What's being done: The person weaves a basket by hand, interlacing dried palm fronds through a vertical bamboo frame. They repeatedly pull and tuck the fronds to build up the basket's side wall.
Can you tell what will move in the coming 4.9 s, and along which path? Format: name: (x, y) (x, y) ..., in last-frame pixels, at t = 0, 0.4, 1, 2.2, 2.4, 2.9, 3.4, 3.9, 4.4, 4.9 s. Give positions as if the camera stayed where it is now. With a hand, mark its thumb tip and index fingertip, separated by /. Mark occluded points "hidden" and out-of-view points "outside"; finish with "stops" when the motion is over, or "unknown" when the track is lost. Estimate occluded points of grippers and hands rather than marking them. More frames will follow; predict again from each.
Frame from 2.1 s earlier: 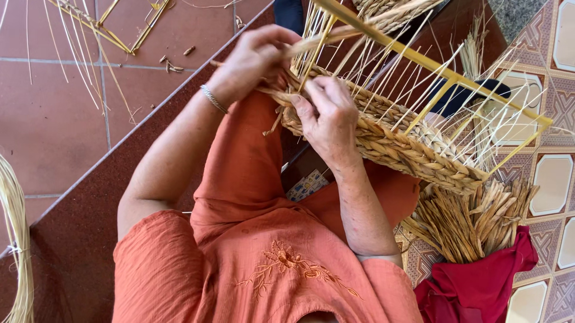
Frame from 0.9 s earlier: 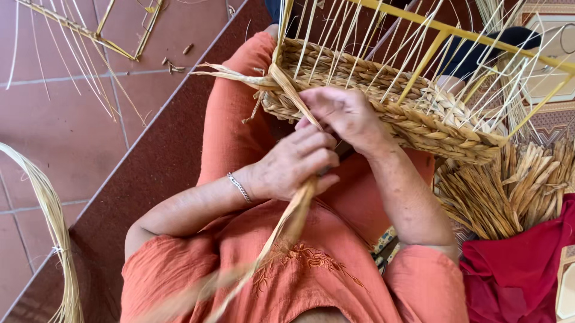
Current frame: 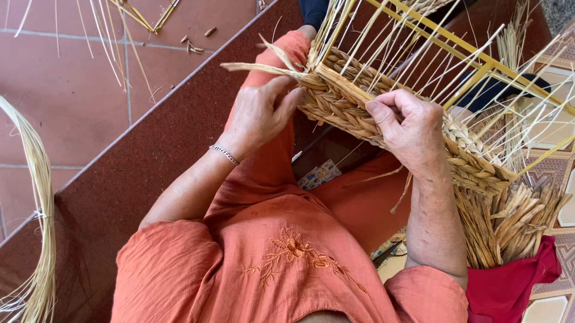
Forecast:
partly woven basket on yellow frame: (422, 112) (421, 108) (423, 109) (429, 113) (432, 113) (437, 109) (439, 106) (447, 105) (439, 105) (445, 105)
long tan dried frond: (391, 112) (385, 118) (387, 119) (328, 119) (329, 118) (340, 124) (341, 125) (398, 107) (430, 118) (383, 91)
short tan dried frond: (265, 68) (260, 35) (247, 41) (337, 30) (361, 54) (384, 118) (388, 103) hidden hidden hidden
left hand: (298, 90)/(293, 79) (311, 79)/(307, 61) (297, 57)/(297, 56) (331, 66)/(338, 62) (331, 65)/(333, 57) (335, 63)/(337, 21) (348, 59)/(342, 55) (330, 91)/(352, 72) (350, 88)/(359, 70) (339, 74)/(342, 77)
right hand: (370, 104)/(374, 104) (367, 109)/(371, 108) (373, 105)/(374, 111) (340, 54)/(356, 31) (355, 75)/(362, 55) (375, 112)/(385, 111) (344, 138)/(364, 128) (377, 90)/(382, 85) (400, 93)/(397, 105) (361, 78)/(379, 79)

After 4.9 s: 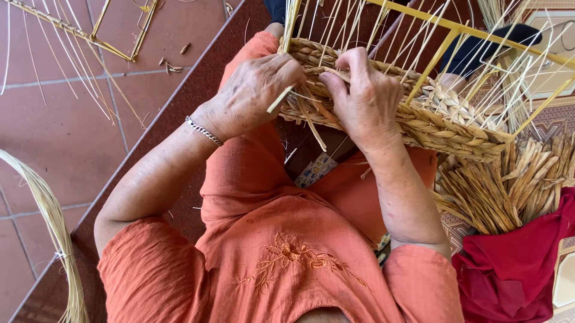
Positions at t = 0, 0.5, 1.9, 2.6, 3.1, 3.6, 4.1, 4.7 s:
partly woven basket on yellow frame: (409, 85) (408, 85) (387, 97) (389, 89) (410, 87) (379, 94) (373, 87) (420, 78)
golden dried frond: hidden hidden hidden hidden hidden hidden (471, 198) (432, 97)
left hand: (294, 75)/(296, 77) (303, 62)/(305, 56) (304, 90)/(320, 68) (307, 89)/(323, 56) (309, 78)/(314, 73) (300, 65)/(300, 56) (294, 59)/(293, 54) (318, 50)/(320, 44)
right hand: (322, 72)/(339, 70) (324, 102)/(341, 84) (316, 97)/(312, 81) (330, 78)/(329, 73) (335, 75)/(347, 78) (461, 150)/(458, 157) (460, 181)/(458, 176) (448, 130)/(461, 129)

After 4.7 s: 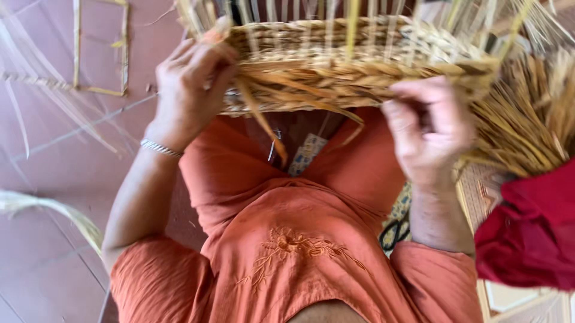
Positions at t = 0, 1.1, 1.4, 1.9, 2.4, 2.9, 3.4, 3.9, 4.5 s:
partly woven basket on yellow frame: (346, 54) (337, 56) (329, 56) (324, 59) (329, 60) (327, 53) (321, 57) (322, 56) (331, 56)
golden dried frond: (359, 72) (301, 73) (289, 76) (307, 81) (284, 78) (314, 81) (307, 83) (298, 81) (297, 80)
left hand: (233, 66)/(228, 62) (238, 66)/(243, 49) (246, 69)/(256, 58) (270, 82)/(258, 80) (245, 88)/(244, 86) (254, 64)/(258, 52) (266, 69)/(267, 64) (289, 105)/(276, 83) (268, 90)/(261, 83)
right hand: (390, 100)/(401, 96) (266, 105)/(274, 97) (286, 85)/(289, 82) (292, 67)/(299, 74) (281, 76)/(302, 73) (338, 89)/(352, 79) (295, 101)/(289, 85) (300, 83)/(298, 78) (288, 62)/(307, 63)

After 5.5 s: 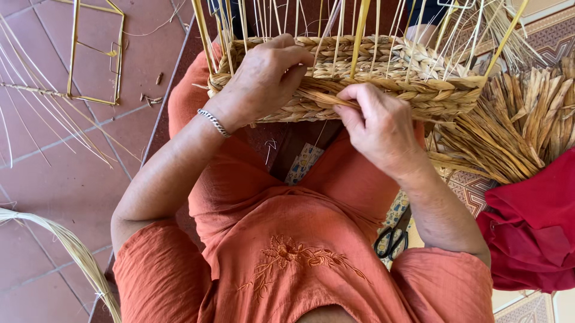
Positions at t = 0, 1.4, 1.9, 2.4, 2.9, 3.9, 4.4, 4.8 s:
partly woven basket on yellow frame: (346, 63) (363, 72) (360, 67) (360, 64) (369, 58) (341, 55) (334, 59) (340, 57)
golden dried frond: (337, 94) (372, 95) (355, 93) (364, 90) (367, 93) hidden hidden hidden
brown dried frond: hidden hidden hidden (489, 148) (494, 143) (384, 75) (360, 68) (374, 75)
left hand: (297, 69)/(309, 60) (310, 63)/(311, 65) (293, 63)/(293, 56) (306, 63)/(303, 58) (309, 70)/(306, 67) (295, 86)/(300, 79) (291, 49)/(307, 33) (312, 75)/(329, 50)
right hand: (338, 104)/(345, 98) (482, 103)/(474, 110) (455, 134)/(457, 132) (471, 135)/(470, 134) (492, 129)/(485, 136) (316, 61)/(330, 67) (337, 95)/(349, 87) (374, 66)/(379, 72)

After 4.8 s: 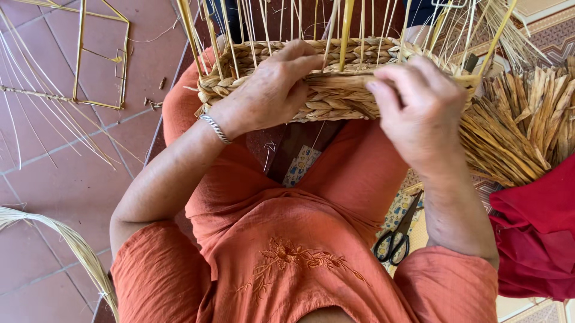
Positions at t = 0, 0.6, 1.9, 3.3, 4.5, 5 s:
partly woven basket on yellow frame: (332, 65) (333, 64) (348, 65) (333, 62) (332, 64) (327, 64)
brown dried frond: (368, 81) (370, 72) (376, 105) hidden hidden hidden
long pale and brown dried frond: hidden hidden (473, 144) (375, 90) (396, 77) (392, 68)
left hand: (306, 83)/(322, 58) (311, 75)/(314, 61) (285, 64)/(288, 61) (306, 100)/(302, 99) (317, 59)/(331, 55) (334, 74)/(331, 68)
right hand: (367, 72)/(372, 77) (352, 72)/(364, 59) (446, 151)/(444, 146) (335, 92)/(345, 89) (365, 99)/(370, 99) (405, 71)/(398, 54)

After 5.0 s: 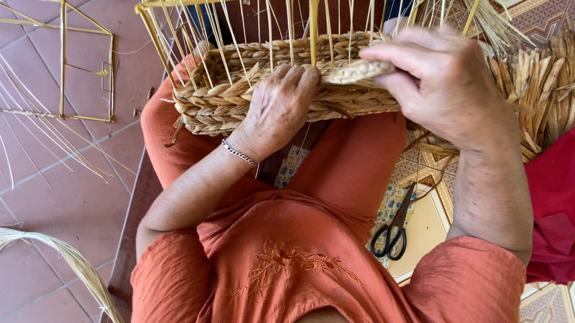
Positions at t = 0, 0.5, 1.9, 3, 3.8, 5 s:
long pale and brown dried frond: (368, 72) outside (231, 32) (210, 36) (310, 64) (384, 96)
left hand: (314, 80)/(310, 74) (299, 45)/(287, 41) (177, 19)/(203, 22) (151, 43)/(155, 45) (153, 43)/(161, 40) (323, 66)/(313, 78)
right hand: (379, 74)/(370, 58) (316, 50)/(314, 46) (324, 43)/(317, 30) (353, 91)/(339, 97) (428, 129)/(414, 121) (343, 118)/(352, 108)

